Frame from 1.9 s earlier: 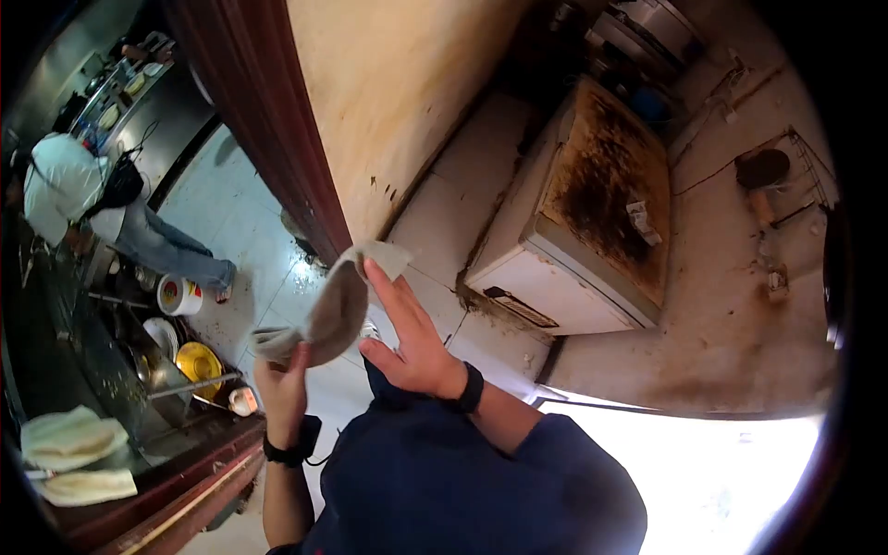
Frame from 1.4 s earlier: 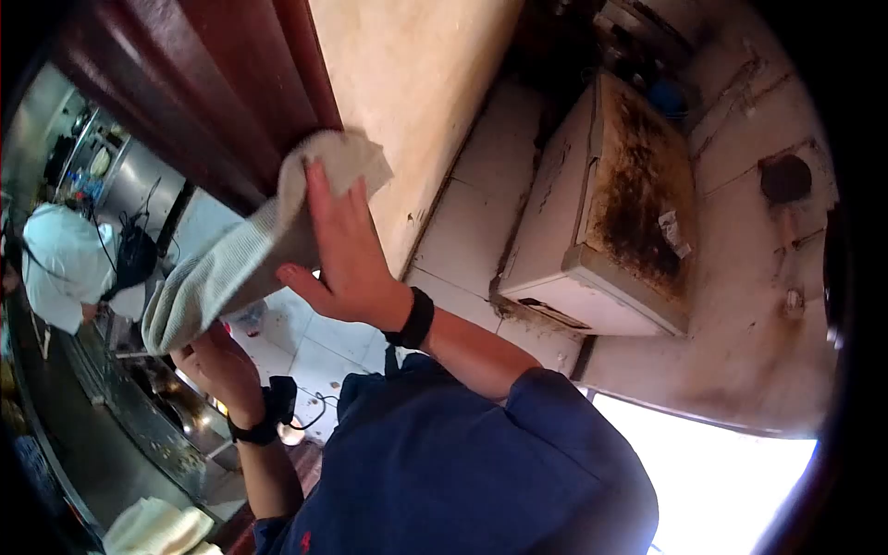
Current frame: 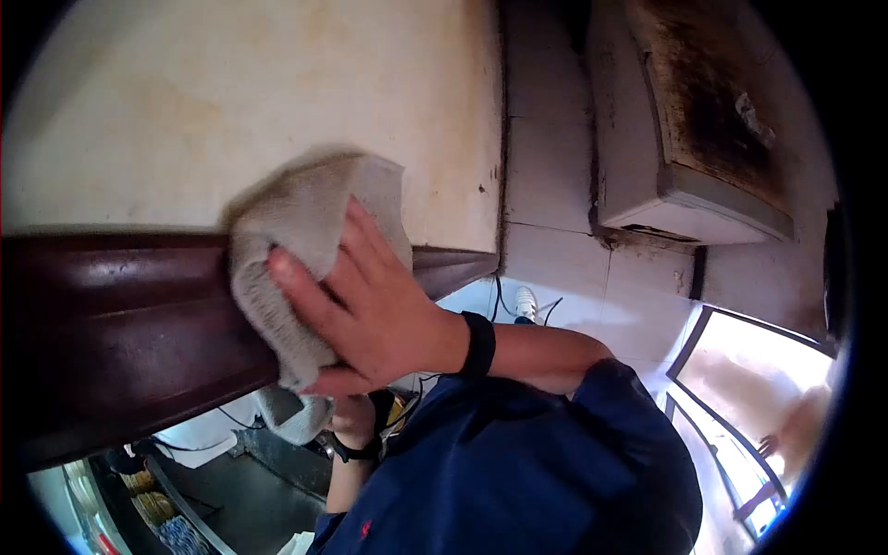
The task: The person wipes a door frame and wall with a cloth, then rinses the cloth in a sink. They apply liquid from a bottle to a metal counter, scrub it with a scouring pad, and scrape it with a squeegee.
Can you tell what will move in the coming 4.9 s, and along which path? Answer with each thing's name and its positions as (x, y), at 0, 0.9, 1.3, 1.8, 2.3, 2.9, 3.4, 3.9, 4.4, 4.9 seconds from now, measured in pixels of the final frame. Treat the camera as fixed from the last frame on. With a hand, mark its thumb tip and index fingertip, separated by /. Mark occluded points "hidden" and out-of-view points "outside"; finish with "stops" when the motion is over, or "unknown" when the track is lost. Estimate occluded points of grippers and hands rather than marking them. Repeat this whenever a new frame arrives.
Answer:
grey cloth: (308, 257) (369, 269) (303, 252) (448, 276) (429, 257) (455, 259) (455, 254) (465, 258) (434, 259) (432, 260)
left hand: (341, 372)/(328, 360) (363, 356)/(355, 345) (326, 333)/(314, 320) (430, 313)/(421, 300) (401, 345)/(400, 332) (438, 306)/(435, 301) (424, 319)/(416, 312) (454, 294)/(447, 287) (417, 330)/(419, 323) (407, 322)/(409, 316)
right hand: (309, 387)/(280, 251) (381, 342)/(361, 268) (341, 346)/(314, 258) (441, 296)/(443, 261) (410, 348)/(417, 262) (444, 297)/(456, 258) (439, 305)/(450, 256) (452, 279)/(459, 255) (428, 312)/(433, 266) (412, 319)/(421, 268)

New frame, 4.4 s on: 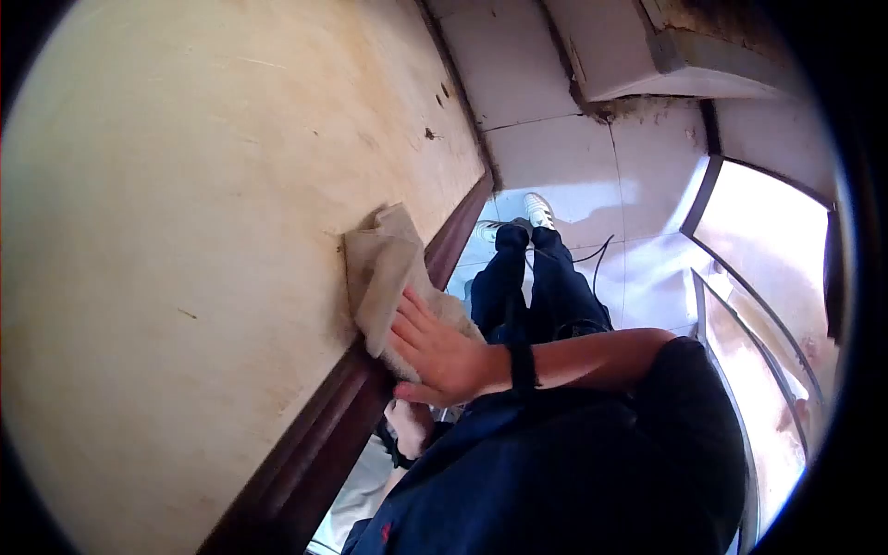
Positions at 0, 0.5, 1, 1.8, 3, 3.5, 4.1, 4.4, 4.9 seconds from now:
grey cloth: (388, 284) (390, 279) (367, 283) (298, 411) (255, 435) (261, 445) (259, 437) (246, 420) (223, 389)
left hand: (406, 365)/(408, 350) (394, 353)/(396, 340) (381, 367)/(386, 348) (295, 437)/(274, 427) (271, 444)/(270, 445) (275, 448)/(278, 450) (277, 443)/(278, 444) (252, 422)/(254, 420) (232, 398)/(236, 396)
right hand: (394, 384)/(382, 314) (386, 383)/(374, 310) (371, 385)/(364, 311) (327, 408)/(295, 390) (250, 436)/(255, 419) (258, 444)/(254, 433) (249, 437)/(242, 427) (236, 420)/(240, 416) (214, 389)/(217, 387)

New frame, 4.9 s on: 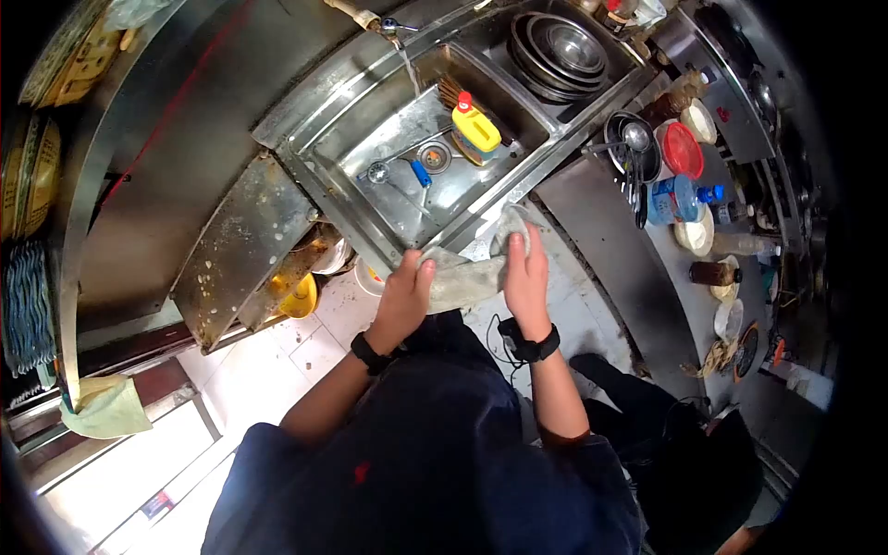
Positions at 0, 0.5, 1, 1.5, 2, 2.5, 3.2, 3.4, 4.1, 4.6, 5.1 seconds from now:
grey cloth: (469, 277) (423, 166) (408, 118) (409, 85) (414, 86) (408, 76) (411, 82) (417, 87) (441, 192) (452, 193) (452, 193)
yellow detergent bottle with red pump: (475, 128) (475, 128) (475, 128) (475, 128) (475, 128) (475, 128) (475, 128) (475, 128) (475, 128) (471, 124) (454, 132)
left hand: (428, 264)/(423, 260) (415, 178)/(423, 174) (399, 118)/(399, 116) (387, 84)/(395, 84) (391, 76)/(401, 77) (386, 63)/(388, 71) (391, 67)/(395, 68) (400, 76)/(396, 75) (427, 174)/(414, 179) (491, 133)/(476, 135) (462, 129)/(455, 143)
right hand: (511, 236)/(513, 221) (421, 140)/(427, 117) (407, 66)/(403, 67) (412, 65)/(408, 67) (413, 72)/(411, 65) (403, 66)/(402, 68) (406, 71)/(400, 66) (413, 54)/(407, 43) (428, 46)/(414, 41) (465, 102)/(460, 97) (430, 112)/(434, 101)

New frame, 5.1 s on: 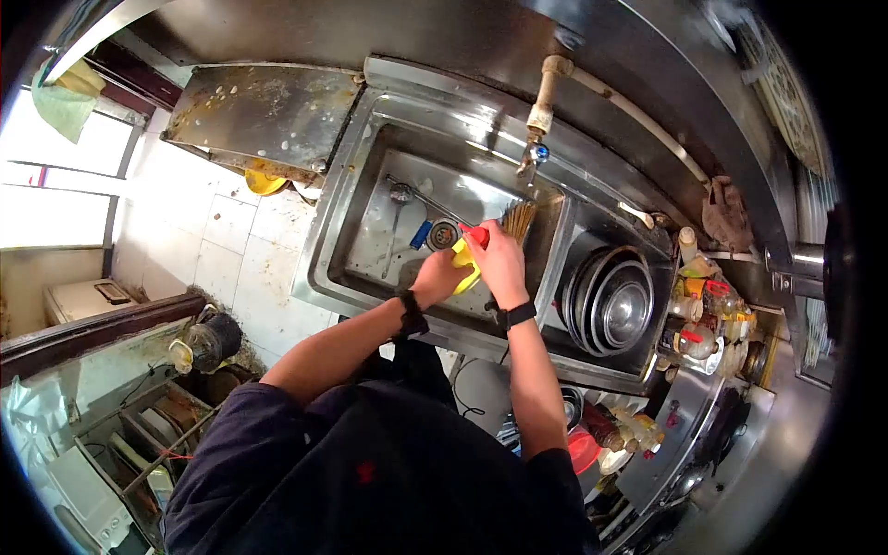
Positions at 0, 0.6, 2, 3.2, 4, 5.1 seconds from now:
yellow detergent bottle with red pump: (466, 262) (260, 205) (259, 183) (260, 183) (252, 186) (265, 190)
left hand: (471, 270)/(456, 267) (290, 212)/(279, 213) (288, 202)/(280, 203) stops
right hand: (467, 238)/(482, 234) (280, 181)/(275, 153) (287, 182)/(272, 152) (288, 180)/(273, 159) (266, 160)/(276, 125) (281, 159)/(304, 160)

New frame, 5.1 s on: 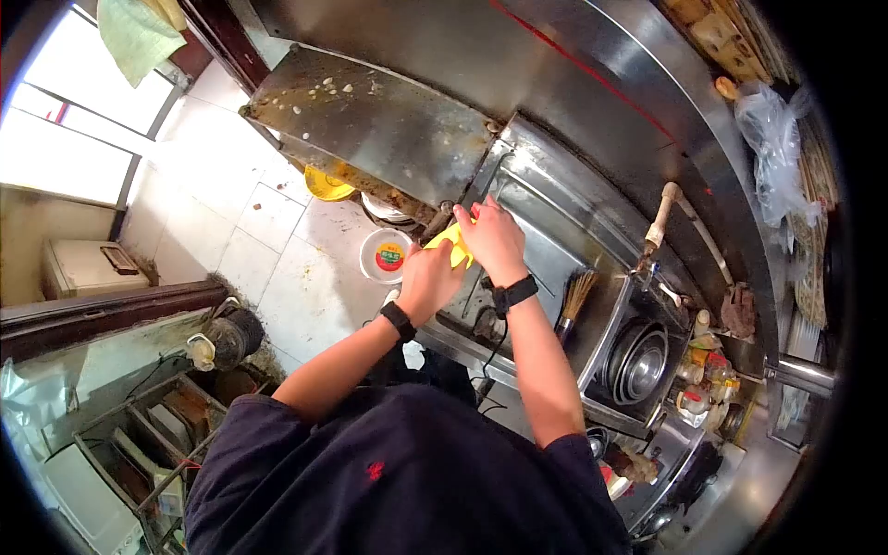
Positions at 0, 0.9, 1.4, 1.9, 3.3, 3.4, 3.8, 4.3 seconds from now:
yellow detergent bottle with red pump: (452, 244) (444, 243) (441, 242) (474, 292) (543, 316) (545, 317) (548, 317) (560, 322)
left hand: (466, 261)/(447, 259) (458, 256)/(442, 256) (457, 257)/(441, 256) (486, 315)/(474, 304) (625, 489)/(645, 466) (624, 488)/(644, 465) (612, 488)/(634, 467) (613, 490)/(638, 470)
right hand: (460, 210)/(474, 215) (441, 210)/(457, 209) (443, 208)/(453, 214) (514, 291)/(524, 291) (573, 331)/(580, 333) (573, 331)/(583, 330) (575, 329)/(582, 331) (591, 341)/(604, 334)

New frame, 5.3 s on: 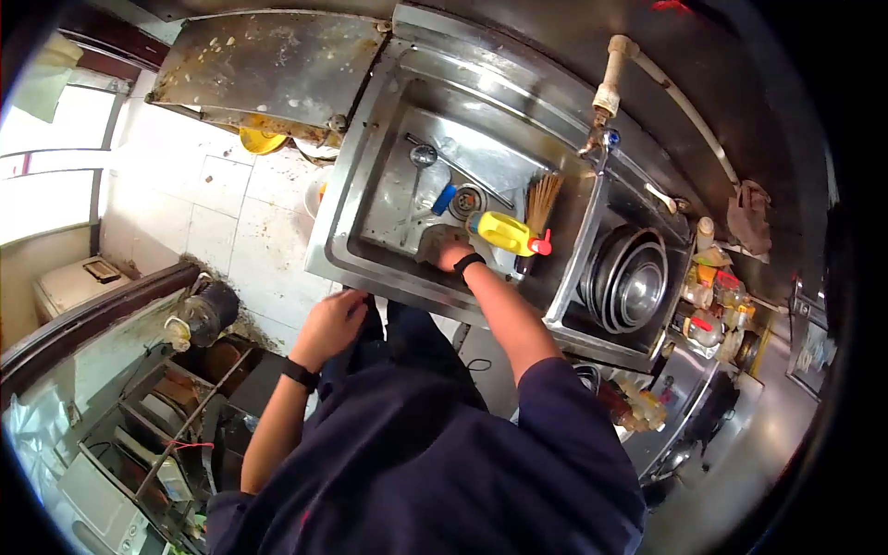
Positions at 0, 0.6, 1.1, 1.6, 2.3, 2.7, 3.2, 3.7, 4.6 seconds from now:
grey cloth: (437, 243) (437, 235) (434, 222) (434, 222) (434, 222) (434, 222) (434, 222) (434, 222) (430, 198)
left hand: (363, 308)/(363, 296) (388, 286)/(390, 270) (432, 253)/(440, 252) (417, 296)/(422, 294) (381, 332)/(388, 312) (291, 358)/(298, 329) (199, 359)/(196, 334) (179, 315)/(164, 283) (249, 252)/(259, 237)
right hand: (433, 253)/(442, 240) (431, 246)/(438, 244) (417, 298)/(436, 276) (456, 382)/(467, 369) (411, 350)/(413, 335) (348, 352)/(346, 334) (270, 346)/(272, 328) (246, 308)/(244, 269) (417, 209)/(426, 210)

